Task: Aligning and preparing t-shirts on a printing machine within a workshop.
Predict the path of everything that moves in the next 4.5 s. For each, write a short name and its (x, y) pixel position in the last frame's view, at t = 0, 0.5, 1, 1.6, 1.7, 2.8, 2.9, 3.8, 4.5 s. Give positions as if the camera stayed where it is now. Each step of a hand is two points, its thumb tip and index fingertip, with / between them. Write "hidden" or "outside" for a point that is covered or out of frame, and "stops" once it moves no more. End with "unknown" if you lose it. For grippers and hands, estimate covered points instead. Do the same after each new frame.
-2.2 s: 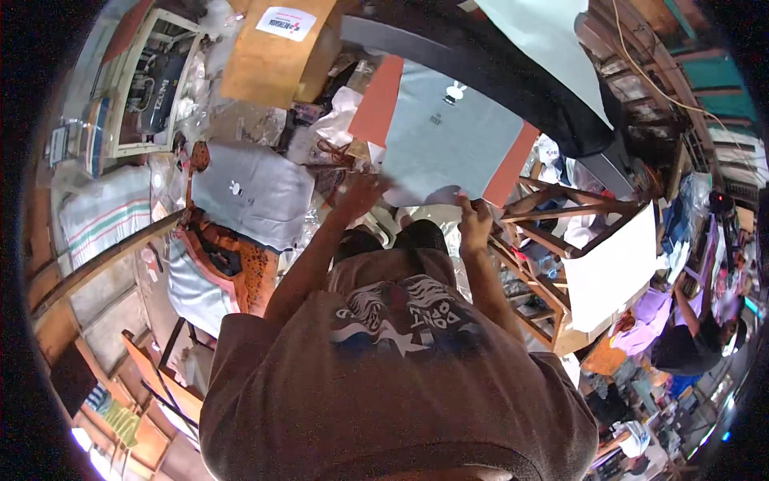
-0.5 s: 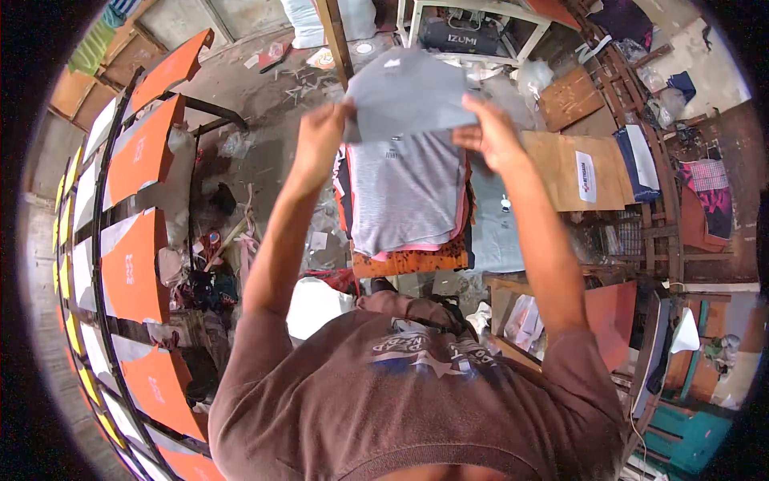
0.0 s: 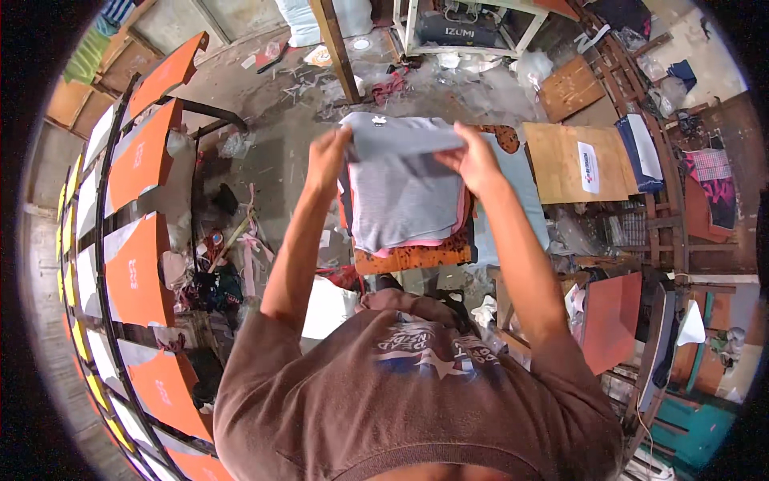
gray shirt panel with bunny print: (402, 136) (410, 54) (403, 152) (413, 93) (409, 101) (406, 174) (420, 175) stops
gray shirt panel with bunny print: (517, 198) (517, 198) (517, 198) (517, 198) (517, 198) (517, 198) (517, 198) (517, 198) (495, 204)
left hand: (348, 126)/(358, 141) (353, 32)/(359, 49) (359, 160)/(364, 181) (355, 75)/(363, 93) (350, 87)/(358, 103) (359, 217)/(345, 213) (365, 202)/(350, 185) (412, 193)/(406, 164) (471, 271)/(464, 269)
right hand: (458, 122)/(452, 127) (468, 44)/(464, 51) (457, 150)/(448, 152) (469, 81)/(464, 86) (471, 91)/(466, 95) (453, 206)/(465, 210) (459, 187)/(472, 180) (475, 254)/(497, 241) (489, 266)/(486, 270)

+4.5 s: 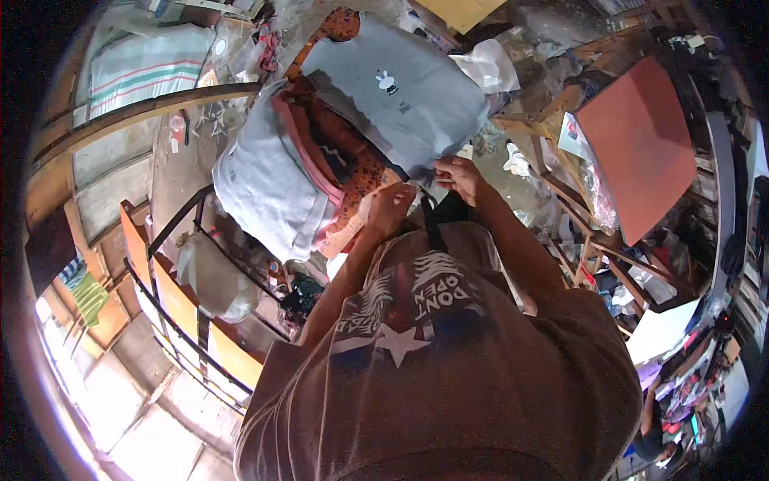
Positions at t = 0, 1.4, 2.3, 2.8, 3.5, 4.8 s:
gray shirt panel with bunny print: (390, 96) (285, 29) (549, 373) (731, 291) (643, 193) (650, 182)
left hand: (411, 191)/(409, 189) (202, 86)/(196, 63) (591, 203)/(602, 177) unknown
right hand: (438, 162)/(440, 166) outside (650, 378)/(652, 367) (726, 334)/(725, 328) (617, 219)/(611, 219) (657, 178)/(669, 179)

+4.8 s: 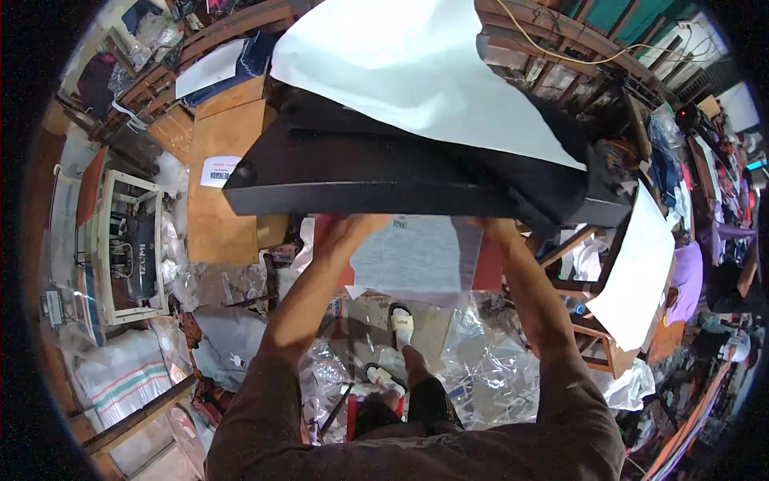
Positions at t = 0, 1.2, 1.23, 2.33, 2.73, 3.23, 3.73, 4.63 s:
gray shirt panel with bunny print: (415, 247) (388, 298) stops
white protective sheet: (408, 72) (365, 317) (374, 290) (428, 200) (419, 171) hidden hidden hidden
black heat press lid with lever: (415, 162) (415, 162) (415, 162) (415, 162) (466, 108) (416, 190) (407, 197) (407, 197)
left hand: (389, 184)/(383, 174) (255, 302)/(313, 296) (259, 283)/(315, 279) (421, 214)/(404, 183) (427, 207)/(402, 176) (372, 330)/(368, 326) (325, 343)/(320, 344) (325, 374)/(324, 365)
right hand: (473, 184)/(485, 164) (391, 314)/(399, 301) (405, 286)/(411, 277) unknown

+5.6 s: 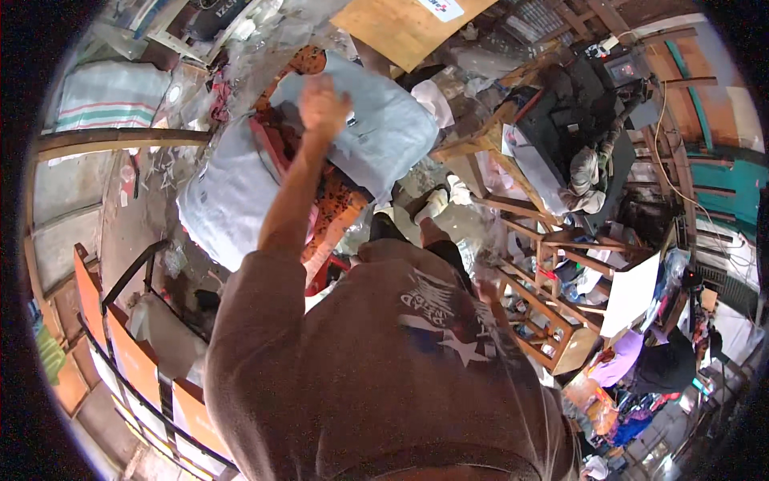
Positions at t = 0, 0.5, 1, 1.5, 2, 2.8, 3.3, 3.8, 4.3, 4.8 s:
left hand: (347, 99)/(330, 78) (384, 191)/(395, 173) (374, 145)/(370, 156) (369, 136)/(368, 150) (399, 196)/(400, 181) (374, 148)/(368, 157) (354, 142)/(346, 147) (372, 193)/(367, 189) (371, 189)/(371, 192) (366, 204)/(368, 203)
right hand: (478, 270)/(475, 270) (466, 257)/(463, 254) (466, 250)/(466, 249) (466, 254)/(467, 260) (467, 249)/(463, 253) (464, 255)/(462, 253) (461, 260)/(462, 260) (493, 227)/(491, 221) (578, 181)/(599, 171) (570, 173)/(601, 159)

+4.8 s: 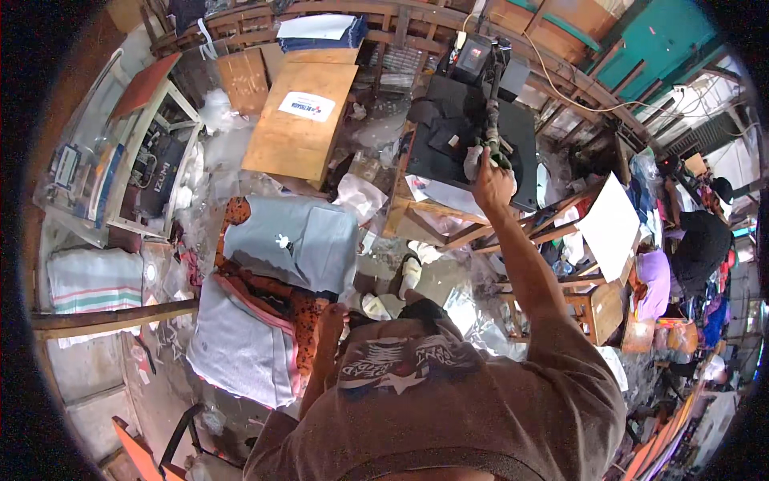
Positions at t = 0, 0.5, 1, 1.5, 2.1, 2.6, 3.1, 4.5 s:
white protective sheet: hidden hidden hidden (474, 118) (474, 118) (474, 118) (474, 118) (454, 156)
black heat press lid with lever: (472, 138) (469, 137) (512, 102) (528, 83) (508, 97) stops
black cloth: (433, 117) (433, 117) (514, 149) (490, 129) (489, 171) (424, 152) (427, 229) (511, 106)
left hand: (341, 305)/(344, 303) (362, 259)/(360, 259) (510, 106)/(505, 102) (519, 71)/(512, 86) (467, 167)/(461, 146) (453, 203)/(451, 185) (393, 265)/(390, 262) (457, 164)/(445, 139)
right hand: (475, 178)/(490, 146) (498, 163)/(507, 135) (557, 42)/(558, 24) (562, 13)/outside (515, 144)/(516, 134) (474, 133)/(474, 123) (452, 206)/(450, 213) (485, 157)/(483, 152)

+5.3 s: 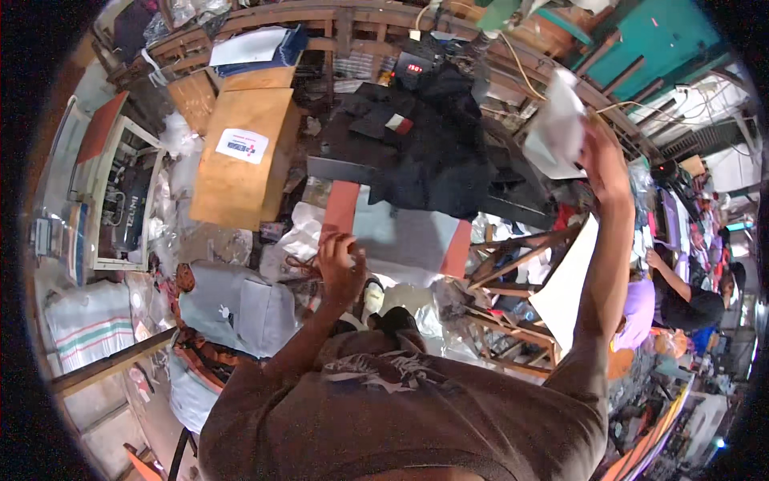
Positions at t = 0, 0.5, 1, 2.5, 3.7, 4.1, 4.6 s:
gray shirt panel with bunny print: (402, 231) (402, 231) (403, 235) (286, 370) (139, 403) (117, 404) (186, 409)
white protective sheet: (556, 126) (450, 128) (457, 133) stops
left hand: (362, 251)/(353, 238) (364, 268)/(343, 255) (365, 276)/(360, 280) (230, 394)/(227, 381) (120, 419)/(119, 413) (118, 432)/(116, 420) (190, 440)/(198, 435)
right hand: (587, 120)/(573, 116) (427, 91)/(418, 83) (435, 285)/(435, 280) (342, 372)/(338, 348) (113, 377)/(117, 365) (111, 378)/(113, 365) (184, 388)/(188, 383)

